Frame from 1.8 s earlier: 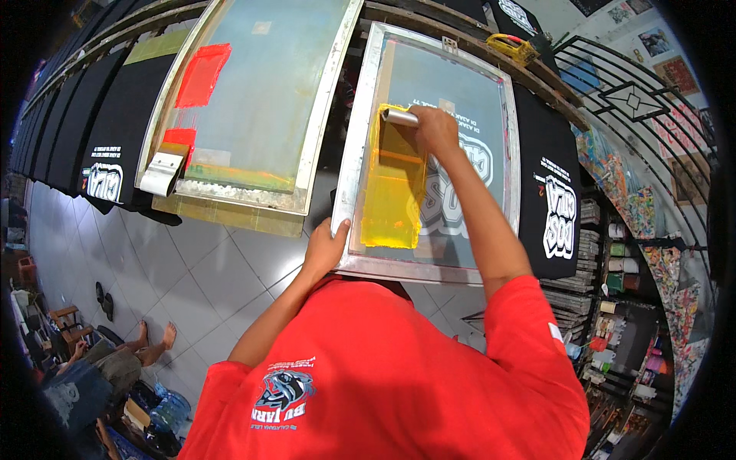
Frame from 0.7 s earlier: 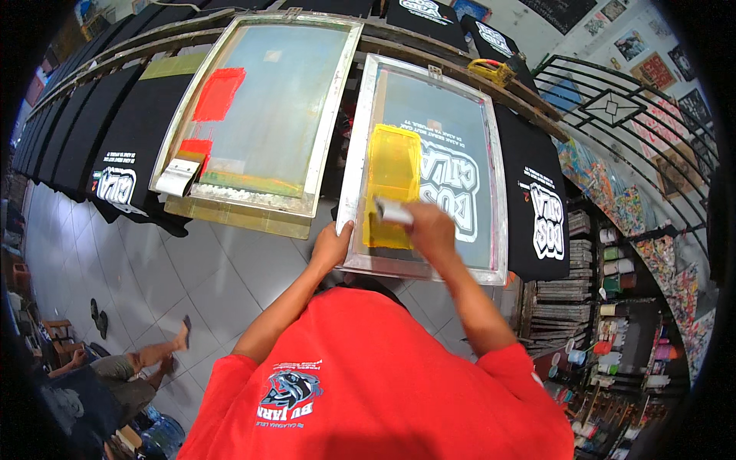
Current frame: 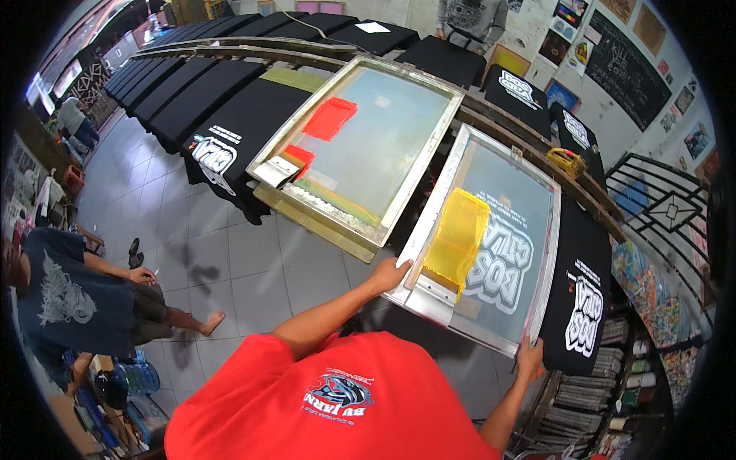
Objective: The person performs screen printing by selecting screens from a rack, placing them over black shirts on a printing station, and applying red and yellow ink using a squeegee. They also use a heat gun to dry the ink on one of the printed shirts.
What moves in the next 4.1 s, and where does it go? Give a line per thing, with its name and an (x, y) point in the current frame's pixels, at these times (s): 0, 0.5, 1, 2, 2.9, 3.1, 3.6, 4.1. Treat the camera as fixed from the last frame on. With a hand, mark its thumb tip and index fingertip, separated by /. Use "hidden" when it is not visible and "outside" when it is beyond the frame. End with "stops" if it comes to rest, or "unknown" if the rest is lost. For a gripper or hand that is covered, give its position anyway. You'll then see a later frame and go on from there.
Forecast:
metal-framed printing screen with yellow ink: (488, 235) (494, 239) (441, 194) (203, 113) (216, 95) (218, 94) (218, 95) (217, 84)
metal-handled squeegee with yellow ink: (432, 299) (429, 307) (347, 291) (145, 165) (167, 121) stops
left hand: (410, 262)/(401, 266) (407, 266)/(395, 269) (311, 236)/(313, 242) (134, 147)/(143, 157) (169, 107)/(172, 118) (170, 106)/(173, 117) (170, 104)/(167, 118) (182, 138)/(186, 141)
right hand: (528, 332)/(543, 333) (548, 341)/(537, 346) (535, 338)/(524, 339) (233, 165)/(235, 168) (210, 135)/(215, 139) (208, 134)/(212, 139) (200, 133)/(217, 140) (203, 213)/(218, 217)

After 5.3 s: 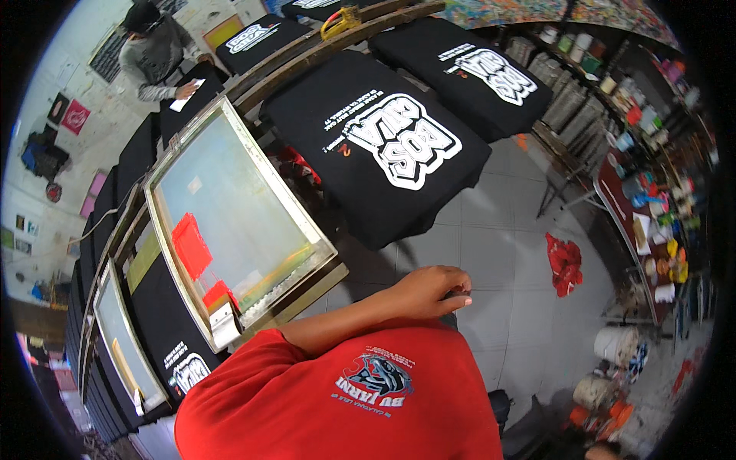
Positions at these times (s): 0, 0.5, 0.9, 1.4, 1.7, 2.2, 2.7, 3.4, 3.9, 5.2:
yellow corded heat gun: (343, 21) (343, 21) (343, 21) (337, 24) (335, 25) (357, 14) outside (460, 12) (463, 11) (460, 29)
left hand: (465, 304)/(462, 292) (429, 103)/(423, 107) (339, 27)/(319, 26) (337, 36)/(322, 37) (341, 37)/(323, 35) (358, 4)/(349, 1) outside outside/(454, 10) (449, 22)/(441, 8) (444, 36)/(437, 26)
right hand: (468, 393)/(466, 397) (582, 239)/(579, 241) (558, 219)/(556, 220) (572, 236)/(571, 241) (583, 243)/(581, 246) (598, 186)/(596, 190) (511, 29)/(504, 4) (486, 27)/outside (480, 17)/(461, 0) (473, 41)/(460, 20)

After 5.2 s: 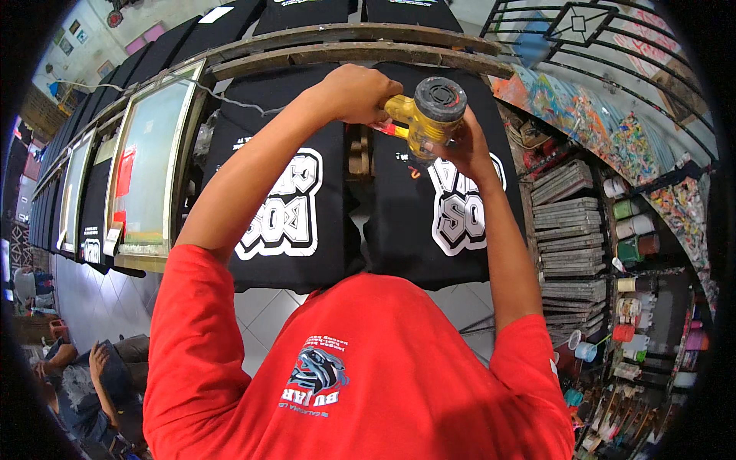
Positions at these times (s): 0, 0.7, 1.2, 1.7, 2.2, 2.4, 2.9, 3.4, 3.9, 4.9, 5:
yellow corded heat gun: (425, 118) (430, 129) (429, 129) (424, 123) (420, 121) (424, 121) (428, 127) (423, 137) (429, 124) (427, 131) (426, 131)
left hand: (384, 118)/(389, 98) (390, 126)/(395, 108) (388, 125)/(397, 106) (387, 124)/(391, 105) (382, 123)/(385, 105) (384, 124)/(385, 106) (390, 129)/(394, 113) (384, 141)/(389, 121) (391, 126)/(397, 105) stops
right hand: (425, 146)/(439, 104) (429, 157)/(441, 113) (430, 159)/(441, 113) (444, 153)/(464, 104) (427, 151)/(445, 111) (430, 152)/(448, 113) (433, 151)/(449, 120) (425, 162)/(439, 124) (427, 155)/(441, 113) stops

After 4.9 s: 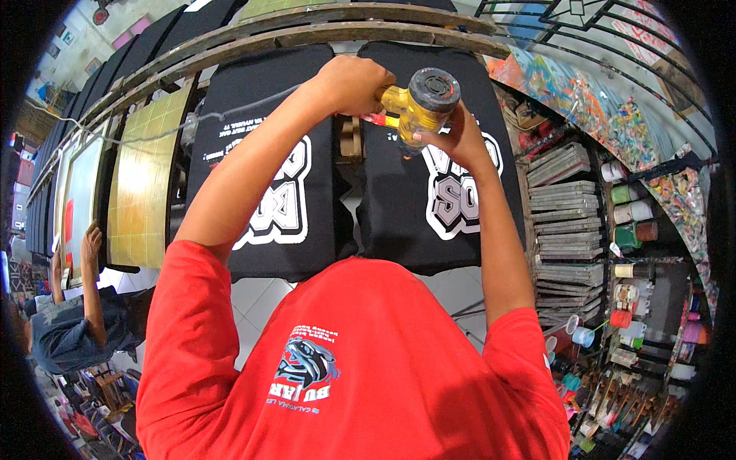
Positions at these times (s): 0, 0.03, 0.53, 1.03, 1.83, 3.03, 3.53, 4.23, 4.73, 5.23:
yellow corded heat gun: (419, 110) (418, 110) (425, 109) (393, 101) (236, 118) (191, 77) (171, 133) stops
left hand: (376, 110)/(384, 87) (376, 110)/(384, 87) (382, 112)/(390, 89) (343, 105)/(354, 81) (205, 134)/(205, 116) (199, 328)/(202, 328) (216, 332)/(218, 334) (190, 313)/(193, 317) (196, 315)/(199, 318) (201, 319)/(204, 322)
right hand: (416, 140)/(433, 94) (416, 140)/(432, 94) (420, 141)/(439, 96) (389, 136)/(408, 87) (238, 140)/(243, 74) (187, 81)/(211, 46) (172, 145)/(184, 105) stops

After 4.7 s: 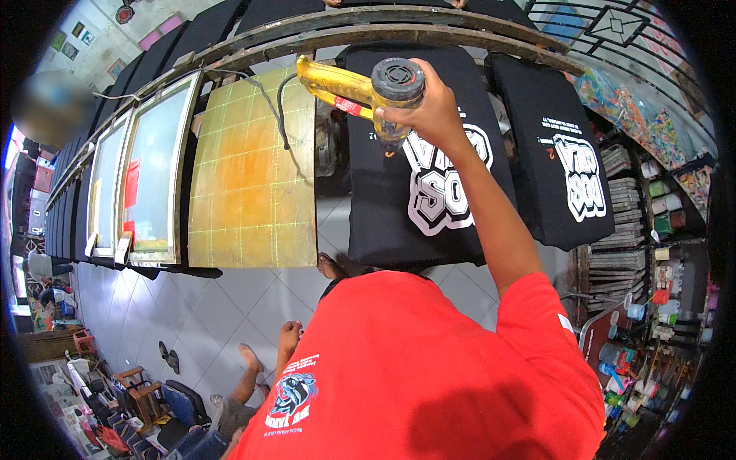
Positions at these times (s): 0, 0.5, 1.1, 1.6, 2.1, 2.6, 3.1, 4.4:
yellow corded heat gun: (377, 95) (375, 96) (376, 93) (375, 99) (372, 101) (375, 99) (375, 96) (570, 99)
right hand: (382, 112)/(404, 68) (379, 112)/(402, 68) (380, 111)/(403, 66) (383, 119)/(401, 72) (381, 119)/(397, 72) (383, 122)/(400, 72) (383, 120)/(401, 70) (574, 110)/(596, 87)

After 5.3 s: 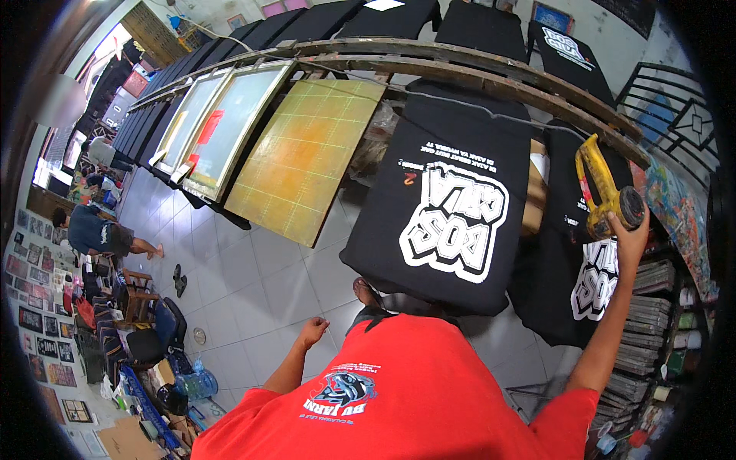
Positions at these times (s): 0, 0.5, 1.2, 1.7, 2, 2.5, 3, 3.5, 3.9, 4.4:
yellow corded heat gun: (607, 201) (601, 196) (605, 201) (606, 201) (613, 197) (590, 170) (487, 140) (335, 132) (326, 136) (346, 78)
left hand: (329, 321)/(327, 325) (328, 324)/(328, 327) (329, 319)/(329, 322) (332, 320)/(331, 322) (347, 305)/(346, 309) (521, 169)/(529, 120) (430, 179)/(452, 140) (315, 175)/(312, 143) (306, 164)/(305, 140) (276, 162)/(261, 130)
right hand: (613, 212)/(635, 197) (601, 205)/(628, 188) (605, 213)/(630, 197) (605, 213)/(630, 196) (606, 219)/(637, 195) (602, 207)/(607, 180) (492, 198)/(473, 193) (357, 184)/(325, 184) (328, 179)/(371, 126) (331, 95)/(357, 78)

